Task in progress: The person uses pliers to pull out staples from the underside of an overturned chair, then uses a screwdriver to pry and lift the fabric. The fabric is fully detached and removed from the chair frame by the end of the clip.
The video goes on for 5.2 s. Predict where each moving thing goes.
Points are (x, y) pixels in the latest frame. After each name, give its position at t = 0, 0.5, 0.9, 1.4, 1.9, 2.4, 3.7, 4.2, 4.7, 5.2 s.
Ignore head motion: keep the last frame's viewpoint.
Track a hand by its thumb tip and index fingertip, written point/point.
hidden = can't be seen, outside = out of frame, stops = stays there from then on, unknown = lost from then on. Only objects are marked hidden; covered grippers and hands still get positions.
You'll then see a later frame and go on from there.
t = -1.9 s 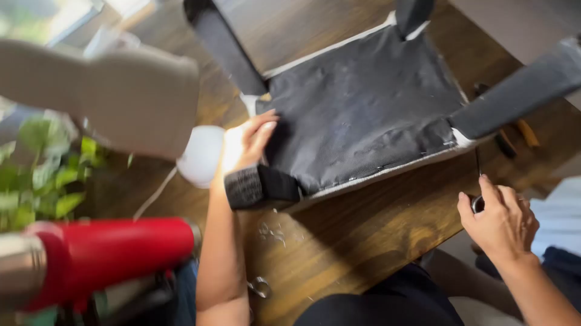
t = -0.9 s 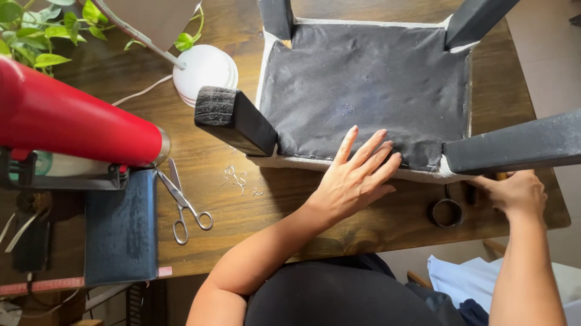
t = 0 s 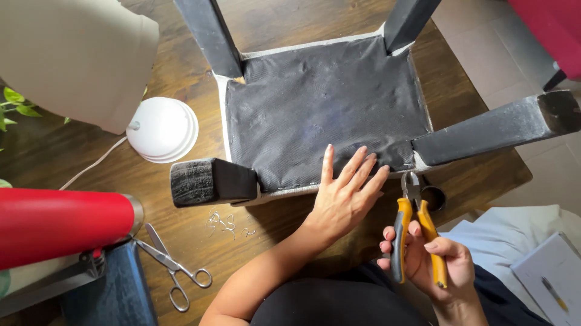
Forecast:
small black-legged upholstered stool: (325, 113) (325, 113) (325, 113) (326, 117) (326, 113) (335, 112) (347, 105) stops
yellow-handled pliers: (415, 222) (404, 207) (403, 203) (396, 206) (400, 210) (382, 187) (413, 192) (419, 191) (428, 206) (425, 195)
left hand: (381, 189)/(386, 169) (375, 190)/(386, 169) (374, 189)/(386, 171) (378, 181)/(381, 167) (394, 180)/(408, 153) (336, 183)/(323, 172) (362, 181)/(354, 164) stops
right hand: (430, 249)/(416, 233) (417, 227)/(405, 211) (405, 207)/(400, 202) (396, 200)/(377, 198) (405, 208)/(377, 200) (395, 176)/(371, 167) (406, 180)/(389, 185) (402, 183)/(390, 188) (416, 202)/(396, 204) (424, 185)/(393, 192)

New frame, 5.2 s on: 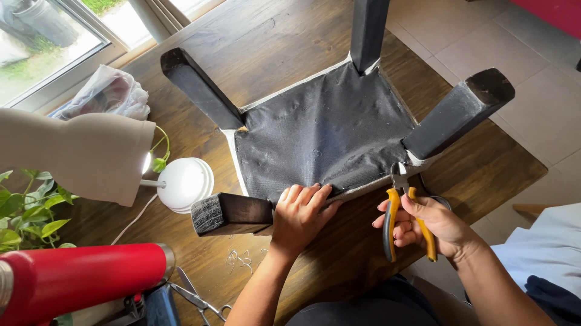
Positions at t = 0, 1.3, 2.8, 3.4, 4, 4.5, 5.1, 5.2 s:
yellow-handled pliers: (405, 206) (425, 200) (410, 212) (410, 235) (427, 250) (414, 246) (409, 251) (409, 249)
left hand: (340, 202)/(330, 188) (345, 194)/(330, 186) (399, 205)/(393, 193) (300, 261)/(292, 259) (408, 169)/(398, 152) (396, 158)/(401, 160) (380, 163)/(381, 165) (383, 171)/(399, 156)
right hand: (406, 197)/(381, 208) (436, 180)/(434, 202) (401, 223)/(408, 206) (398, 234)/(391, 235) (418, 250)/(408, 251) (405, 247)/(397, 244) (397, 254)/(392, 250) (397, 253)/(390, 244)

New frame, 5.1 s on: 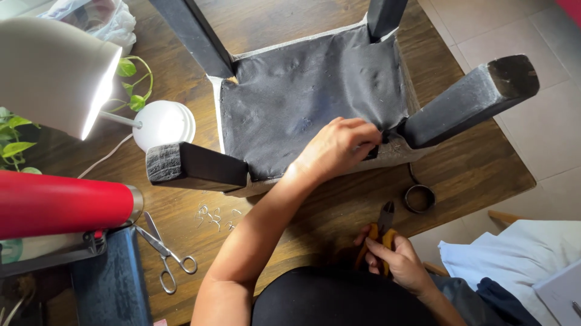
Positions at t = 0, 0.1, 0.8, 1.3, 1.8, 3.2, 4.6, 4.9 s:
yellow-handled pliers: (379, 237) (380, 235) (396, 221) (405, 191) (407, 190) (393, 222) (411, 188) (406, 187)
left hand: (371, 144)/(372, 146) (372, 153)/(393, 140) (380, 160)/(388, 150) (370, 156)/(376, 133) (365, 156)/(375, 132) (371, 161)/(391, 146) (377, 159)/(389, 137) (379, 159)/(394, 138)
right hand: (367, 239)/(363, 233) (367, 237)/(362, 228) (384, 223)/(382, 225) (398, 180)/(381, 187) (402, 174)/(389, 190) (386, 230)/(370, 216) (408, 190)/(388, 197) (399, 191)/(387, 197)

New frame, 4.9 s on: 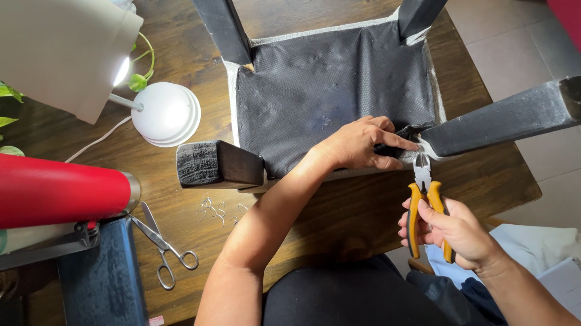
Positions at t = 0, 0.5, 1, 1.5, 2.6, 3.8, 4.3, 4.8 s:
yellow-handled pliers: (426, 199) (427, 197) (430, 198) (428, 194) (426, 207) (440, 197) (414, 215) (429, 201)
left hand: (401, 169)/(419, 149) (400, 171)/(417, 151) (401, 170)/(418, 150) (399, 173)/(419, 152) (412, 156)/(410, 152) (417, 151)/(408, 142) (416, 151)/(412, 143) (408, 154)/(419, 152)
right hand: (419, 203)/(404, 207) (422, 204)/(423, 207) (424, 200)/(408, 200) (417, 205)/(433, 204) (420, 211)/(408, 209) (440, 192)/(417, 201) (409, 212)/(388, 215) (431, 195)/(401, 208)

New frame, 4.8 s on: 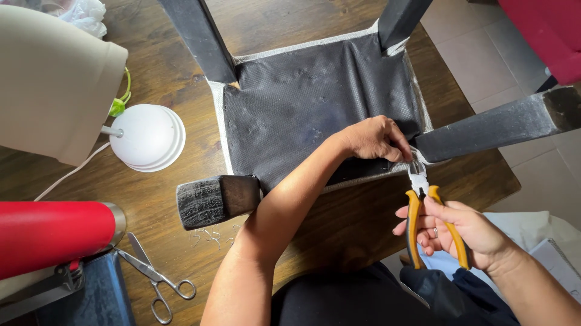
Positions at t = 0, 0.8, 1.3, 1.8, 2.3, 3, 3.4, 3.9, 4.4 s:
yellow-handled pliers: (426, 205) (428, 205) (431, 203) (431, 201) (419, 204) (411, 197) (418, 197) (418, 192) (422, 194)
left hand: (401, 160)/(411, 158) (400, 160)/(410, 157) (400, 160)/(410, 157) (401, 160)/(405, 153) (405, 161)/(405, 153) (406, 162)/(406, 149) (406, 157)/(400, 149) stops
right hand: (427, 199)/(398, 214) (428, 196)/(402, 219) (432, 193)/(404, 219) (432, 192)/(407, 219) (409, 206)/(401, 218) (402, 201)/(422, 200) (413, 201)/(393, 206) (407, 199)/(416, 222) (413, 203)/(442, 194)

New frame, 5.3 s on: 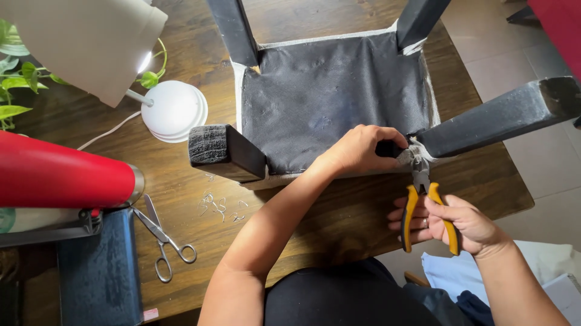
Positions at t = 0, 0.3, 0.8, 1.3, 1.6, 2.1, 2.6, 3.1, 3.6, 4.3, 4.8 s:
small black-legged upholstered stool: (336, 104) (337, 104) (335, 104) (341, 117) (341, 117) (341, 117) (332, 105) (330, 103) (329, 103) (334, 104) (334, 104)
yellow-handled pliers: (424, 199) (424, 201) (400, 218) (338, 245) (287, 259) (337, 242) (374, 202) (368, 202) (366, 194) (288, 242) (344, 208)
left hand: (398, 164)/(404, 151) (397, 163)/(410, 147) (394, 165)/(416, 156) (316, 232)/(319, 220) (260, 243)/(261, 238) (224, 224)/(216, 234) (328, 185)/(327, 165) (321, 171)/(327, 163) (323, 171)/(324, 162) (248, 217)/(247, 215) (288, 213)/(291, 203)
right hand: (424, 202)/(400, 204) (416, 200)/(403, 210) (392, 224)/(400, 209) (330, 262)/(341, 271) (286, 269)/(291, 278) (335, 241)/(318, 250) (375, 195)/(351, 220) (364, 197)/(350, 212) (355, 200)/(368, 182) (288, 257)/(283, 240) (345, 204)/(327, 216)

